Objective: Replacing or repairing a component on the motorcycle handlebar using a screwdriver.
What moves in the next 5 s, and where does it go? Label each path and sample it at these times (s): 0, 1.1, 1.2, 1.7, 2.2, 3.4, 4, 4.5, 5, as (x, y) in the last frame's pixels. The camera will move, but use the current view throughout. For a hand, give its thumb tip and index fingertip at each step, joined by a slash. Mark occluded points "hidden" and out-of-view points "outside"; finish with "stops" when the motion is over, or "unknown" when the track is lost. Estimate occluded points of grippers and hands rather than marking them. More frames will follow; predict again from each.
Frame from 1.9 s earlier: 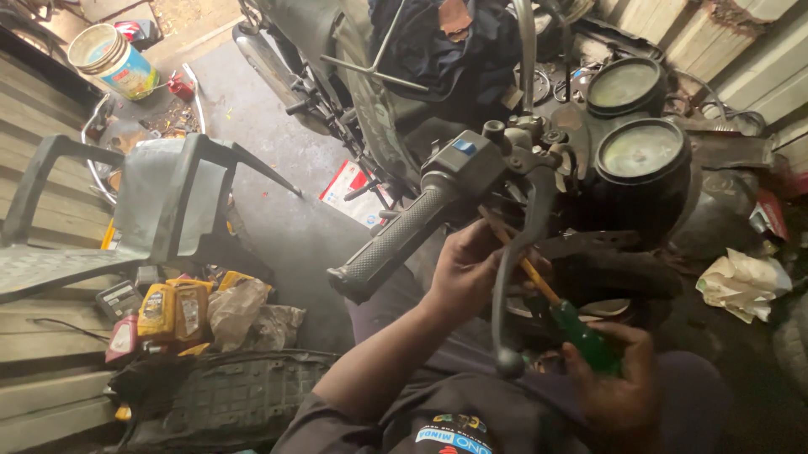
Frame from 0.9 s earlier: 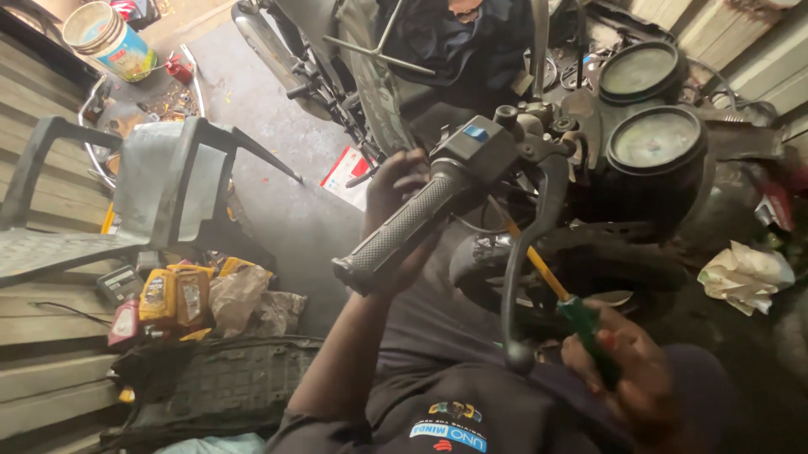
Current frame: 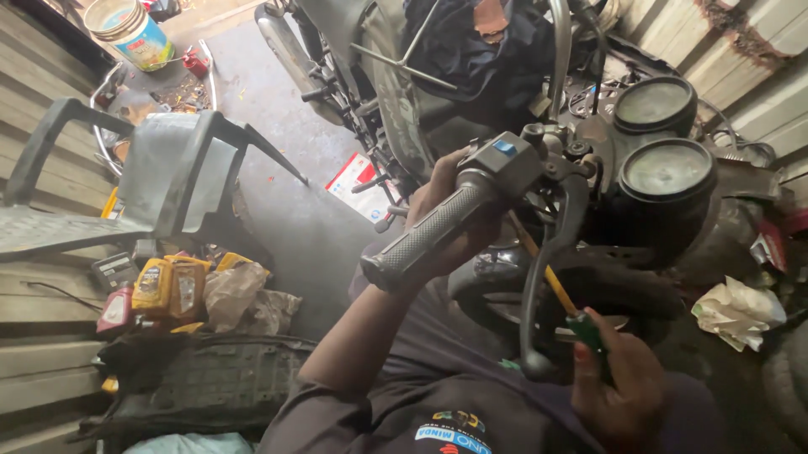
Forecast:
screwdriver with green handle and yellow shaft: (561, 294) (552, 298) (552, 302) (566, 300) (570, 298) (567, 299) (563, 297) (687, 255) (563, 136)
left hand: (496, 204)/(478, 149) (509, 205)/(499, 144) (507, 208)/(496, 143) (475, 244)/(456, 220) (543, 256)/(563, 246) (545, 252)/(548, 250) (542, 257)/(552, 252) (436, 222)/(414, 148) (439, 404)/(350, 288)
right hand: (582, 342)/(589, 313) (572, 342)/(564, 304) (568, 342)/(563, 304) (589, 352)/(587, 318) (582, 345)/(586, 308) (602, 355)/(575, 328) (596, 351)/(561, 327) (614, 283)/(600, 259) (538, 151)/(537, 156)

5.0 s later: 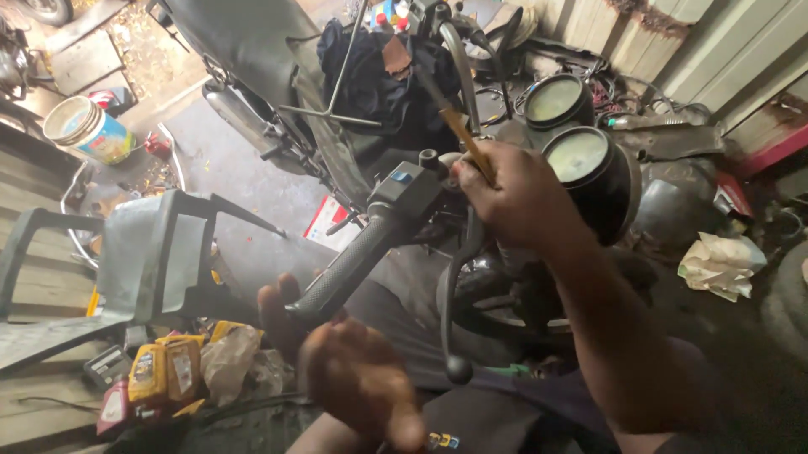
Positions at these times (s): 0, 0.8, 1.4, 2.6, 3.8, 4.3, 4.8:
screwdriver with green handle and yellow shaft: (475, 151) (481, 169) (569, 140) (555, 315) (551, 300) stops
left hand: (395, 436)/(287, 345) (458, 367)/(377, 319) (462, 391)/(336, 354) (530, 298)/(552, 281) (527, 282)/(542, 276) (528, 288)/(547, 274) (542, 291)/(547, 282)
right hand: (455, 170)/(459, 173) (469, 170)/(467, 180) (541, 139)/(534, 155) (588, 370)/(595, 335) (585, 351)/(611, 326) (642, 349)/(594, 361) (623, 357)/(592, 365)

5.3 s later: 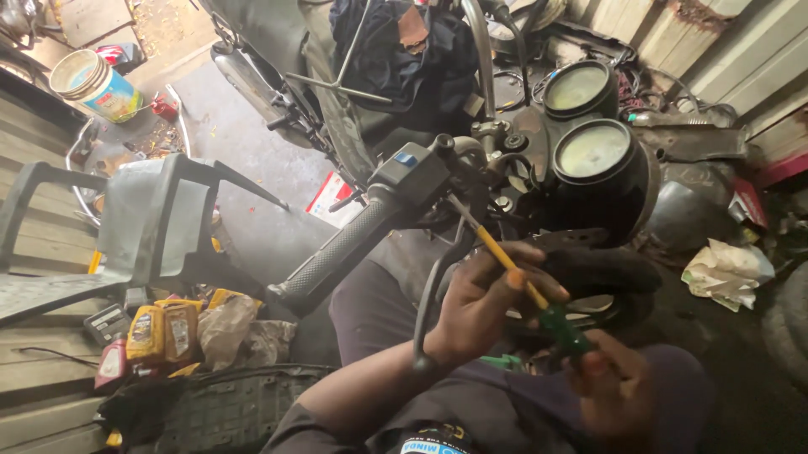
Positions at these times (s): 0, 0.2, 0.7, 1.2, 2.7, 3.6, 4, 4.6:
left hand: (520, 270)/(534, 259) (519, 272)/(537, 262) (511, 270)/(536, 251) (512, 273)/(533, 259) (509, 267)/(528, 248) (509, 262)/(536, 241) (510, 256)/(529, 242) (512, 257)/(535, 243)
right hand: (588, 350)/(569, 346) (615, 346)/(587, 341) (612, 335)/(586, 333) (609, 331)/(591, 338) (611, 342)/(595, 332) (632, 317)/(599, 333) (614, 337)/(601, 354) (607, 333)/(579, 347)

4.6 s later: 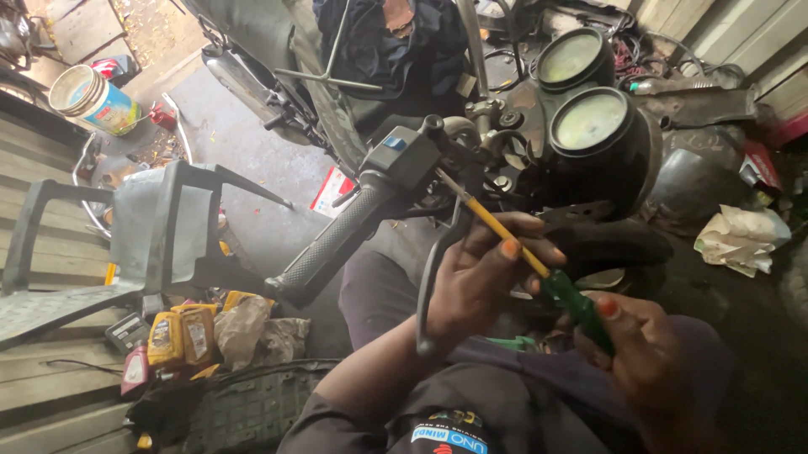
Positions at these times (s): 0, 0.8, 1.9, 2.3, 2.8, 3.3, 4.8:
screwdriver with green handle and yellow shaft: (532, 260) (540, 255) (537, 258) (536, 253) (541, 268) (542, 274) (506, 272)
left hand: (508, 240)/(532, 225) (396, 231)/(336, 156) (440, 191)/(393, 146) (438, 188)/(390, 142) (442, 192)/(397, 148) (409, 214)/(365, 161) (421, 208)/(411, 194)
right hand: (611, 310)/(584, 326) (587, 307)/(576, 267) (569, 305)/(567, 261) (576, 304)/(579, 259) (588, 319)/(585, 284) (590, 325)/(586, 284) (537, 309)/(534, 281)

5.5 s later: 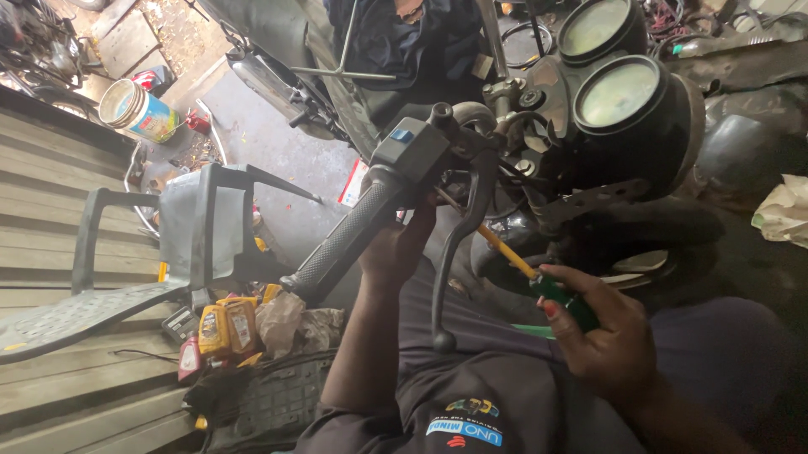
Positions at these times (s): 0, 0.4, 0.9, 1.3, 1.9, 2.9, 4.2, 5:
left hand: (433, 198)/(424, 185) (432, 199)/(423, 183) (432, 198)/(420, 182) (432, 197)/(417, 177) (434, 204)/(457, 208) (442, 200)/(461, 197) (446, 218)/(467, 214) (440, 219)/(458, 218)
right hand: (547, 302)/(548, 270) (545, 303)/(546, 275) (547, 297)/(547, 268) (559, 295)/(542, 265) (541, 297)/(554, 266) (554, 308)/(561, 275) (549, 319)/(553, 282) (546, 309)/(553, 282)

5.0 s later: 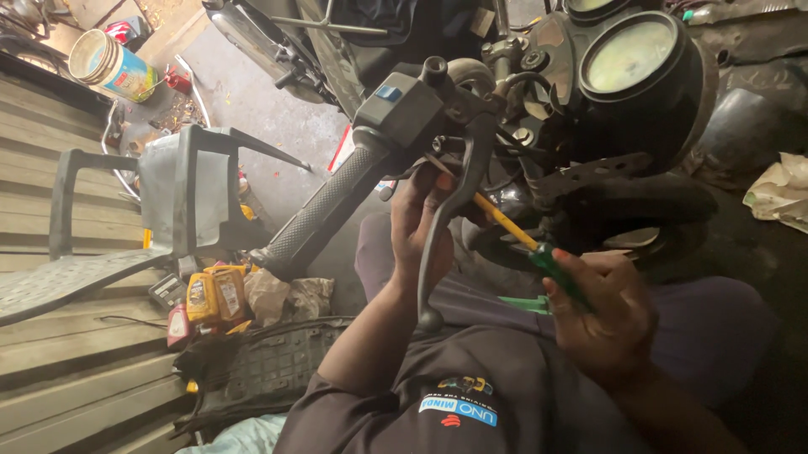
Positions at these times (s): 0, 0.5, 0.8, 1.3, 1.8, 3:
screwdriver with green handle and yellow shaft: (518, 233) (518, 230) (518, 233) (518, 232) (525, 237) (536, 244)
left hand: (441, 183)/(460, 182) (445, 180)/(465, 174) (433, 183)/(452, 179) (436, 166)/(371, 105) (440, 167)/(413, 140) (420, 170)/(391, 129)

